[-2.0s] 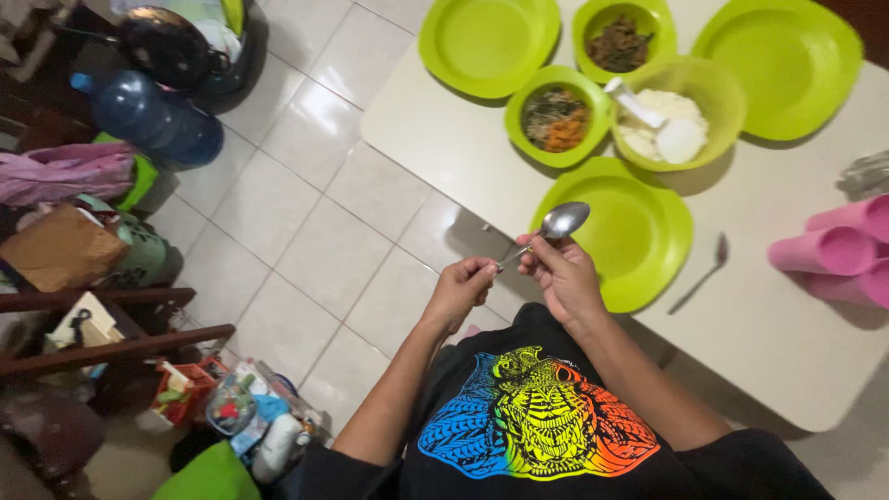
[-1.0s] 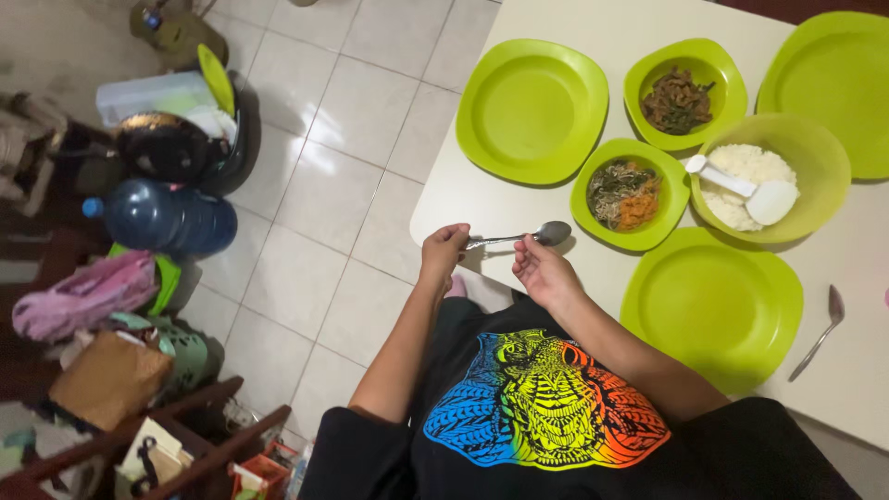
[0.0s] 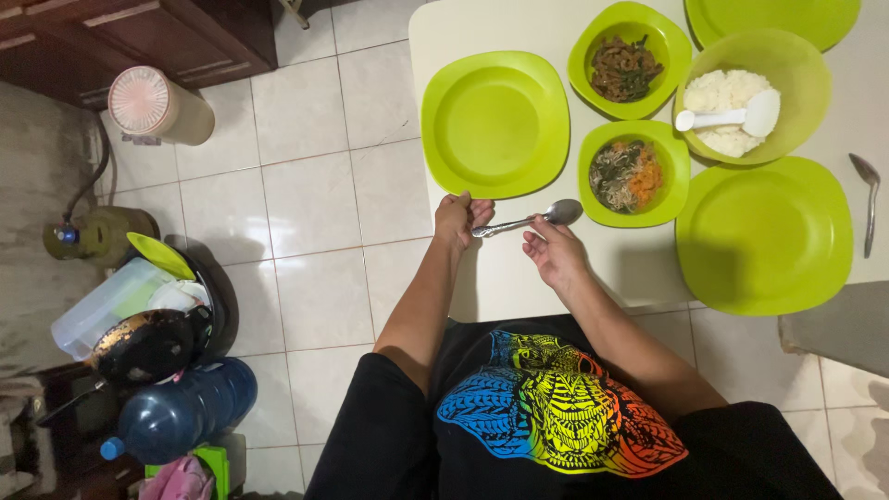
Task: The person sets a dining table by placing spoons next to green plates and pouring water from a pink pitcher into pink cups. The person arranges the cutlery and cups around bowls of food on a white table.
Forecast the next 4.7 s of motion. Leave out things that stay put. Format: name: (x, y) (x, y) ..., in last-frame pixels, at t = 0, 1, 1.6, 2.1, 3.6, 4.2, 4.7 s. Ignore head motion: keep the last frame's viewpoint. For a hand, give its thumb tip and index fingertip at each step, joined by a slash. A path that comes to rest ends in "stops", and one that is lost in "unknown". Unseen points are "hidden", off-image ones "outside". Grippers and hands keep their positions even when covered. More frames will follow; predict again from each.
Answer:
metal spoon with ornate handle: (526, 221) (499, 218) (500, 215) stops
left hand: (464, 192)/(465, 197) (448, 224)/(452, 225) (450, 221)/(450, 224) (452, 221)/(444, 221) (455, 224)/(449, 217) (600, 258)/(593, 250) (820, 252)/(812, 239)
right hand: (539, 220)/(537, 220) (509, 217)/(507, 221) (508, 216)/(508, 219) (508, 216)/(508, 222) (514, 238)/(512, 243) (722, 312)/(712, 315) outside

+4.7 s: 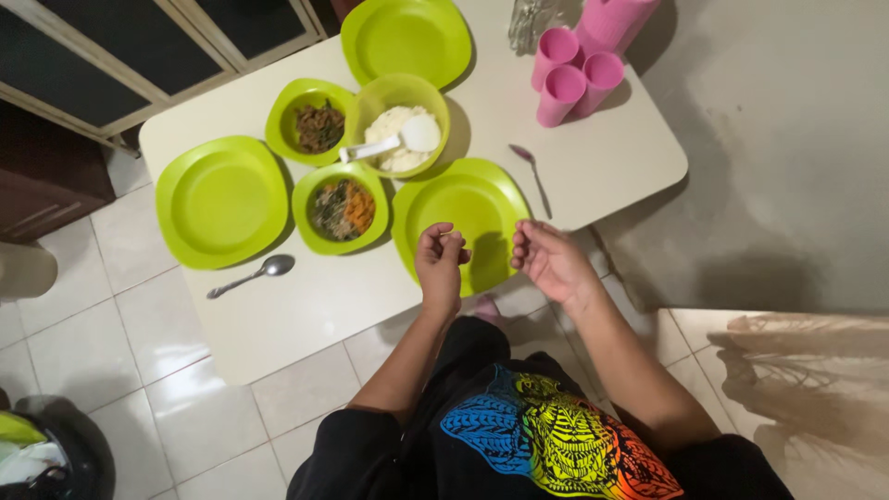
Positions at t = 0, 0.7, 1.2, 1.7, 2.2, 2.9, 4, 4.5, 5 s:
metal spoon with ornate handle: hidden outside outside outside outside outside (340, 427) (184, 416) (33, 379)
left hand: (455, 237)/(450, 229) (537, 127)/(533, 125) (539, 102)/(535, 101) (534, 106)/(528, 107) (532, 117)/(527, 118) (524, 133)/(518, 133) (363, 449)/(369, 444) (214, 449)/(225, 445) (66, 422)/(80, 419)
right hand: (530, 227)/(523, 230) (549, 43)/(546, 40) (516, 7)/outside (510, 16)/outside (509, 18)/outside outside (355, 428)/(352, 426) (212, 414)/(213, 413) (65, 378)/(67, 378)

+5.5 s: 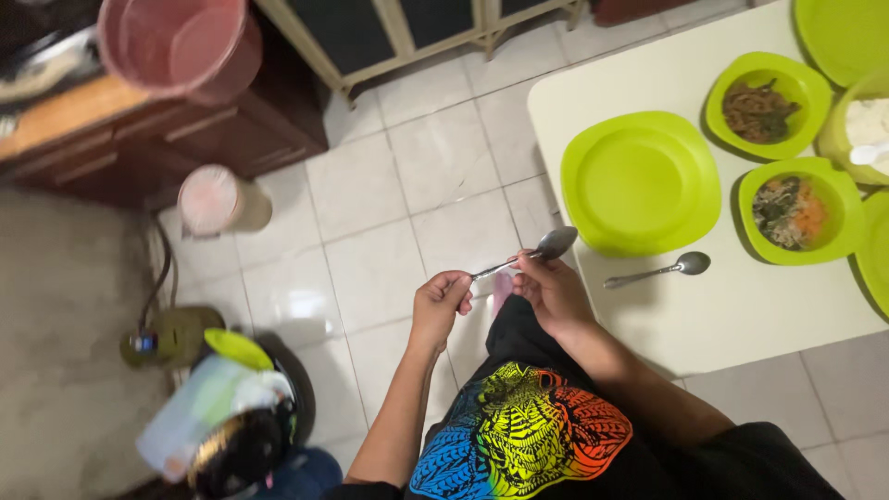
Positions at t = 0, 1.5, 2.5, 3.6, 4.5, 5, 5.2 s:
metal spoon with ornate handle: (521, 258) outside (752, 19) (753, 68) (788, 31) (788, 39) (792, 43)
green plastic plate: (850, 31) (850, 31) (850, 31) (850, 31) (886, 21) outside outside
left hand: (467, 279)/(471, 280) outside outside (740, 31)/(736, 41) (783, 18)/(770, 25) (812, 8)/(805, 14) (809, 7)/(802, 11)
right hand: (527, 258)/(521, 258) outside (704, 113)/(709, 98) (762, 53)/(760, 50) (787, 42)/(779, 42) (790, 49)/(783, 48) (793, 51)/(788, 50)

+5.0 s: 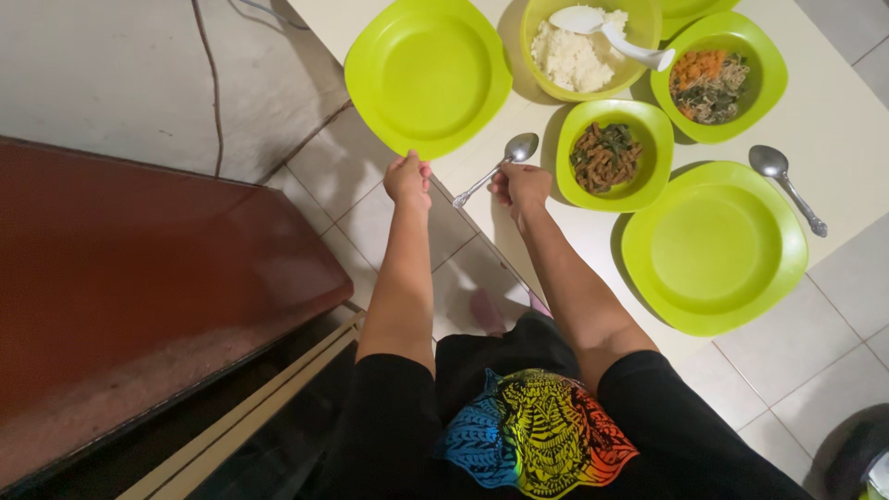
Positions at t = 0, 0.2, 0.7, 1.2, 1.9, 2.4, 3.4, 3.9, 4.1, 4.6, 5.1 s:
metal spoon with ornate handle: (496, 171) (496, 165) (495, 163) (496, 163) (496, 161) (498, 157) stops
left hand: (413, 151)/(415, 153) (414, 154)/(415, 157) (420, 161)/(422, 165) (441, 181)/(434, 185) (456, 187)/(448, 192) (458, 192)/(451, 196) outside/(877, 277) outside outside outside/(880, 151) (880, 196)/(866, 203)
right hand: (503, 165)/(504, 171) (502, 160)/(503, 166) (503, 157)/(503, 165) (502, 157)/(502, 164) (503, 157)/(504, 165) (504, 188)/(502, 184) outside outside outside outside outside

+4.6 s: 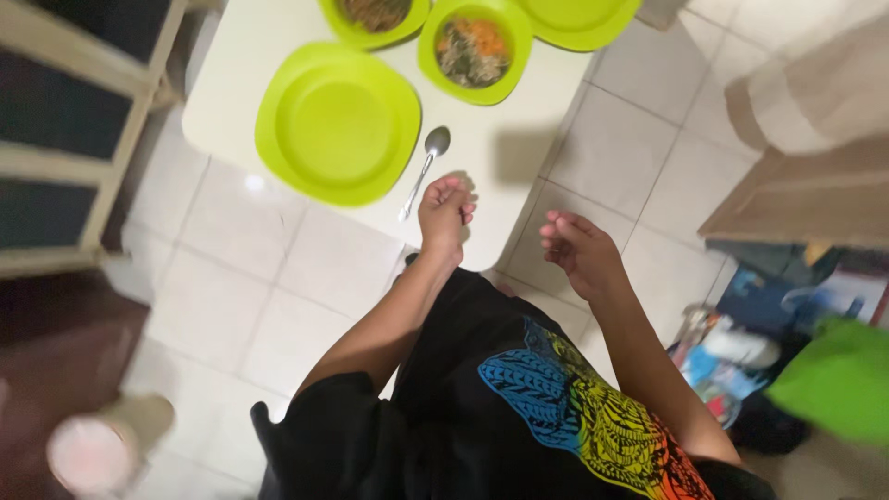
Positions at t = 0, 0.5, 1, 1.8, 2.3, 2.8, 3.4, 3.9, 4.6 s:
left hand: (465, 189)/(460, 183) (432, 213)/(424, 211) (471, 110)/(465, 111) (550, 53)/(541, 59) outside outside outside outside outside
right hand: (564, 221)/(553, 217) (514, 181)/(503, 185) (527, 70)/(513, 79) outside outside outside outside outside outside

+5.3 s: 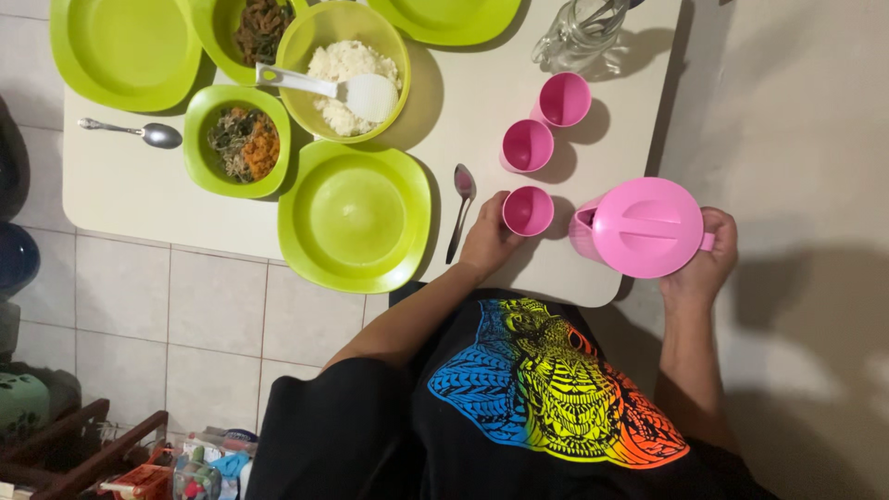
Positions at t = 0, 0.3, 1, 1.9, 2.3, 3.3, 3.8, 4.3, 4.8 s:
pink lidded pitcher: (642, 228) (628, 227) (609, 228) (602, 226) stops
left hand: (525, 233)/(506, 192) (502, 234)/(496, 222) (572, 254)/(575, 255) (566, 248)/(574, 260) stops
right hand: (689, 217)/(698, 219) (697, 211)/(686, 216) (683, 213)/(671, 216) (670, 211)/(663, 212) stops

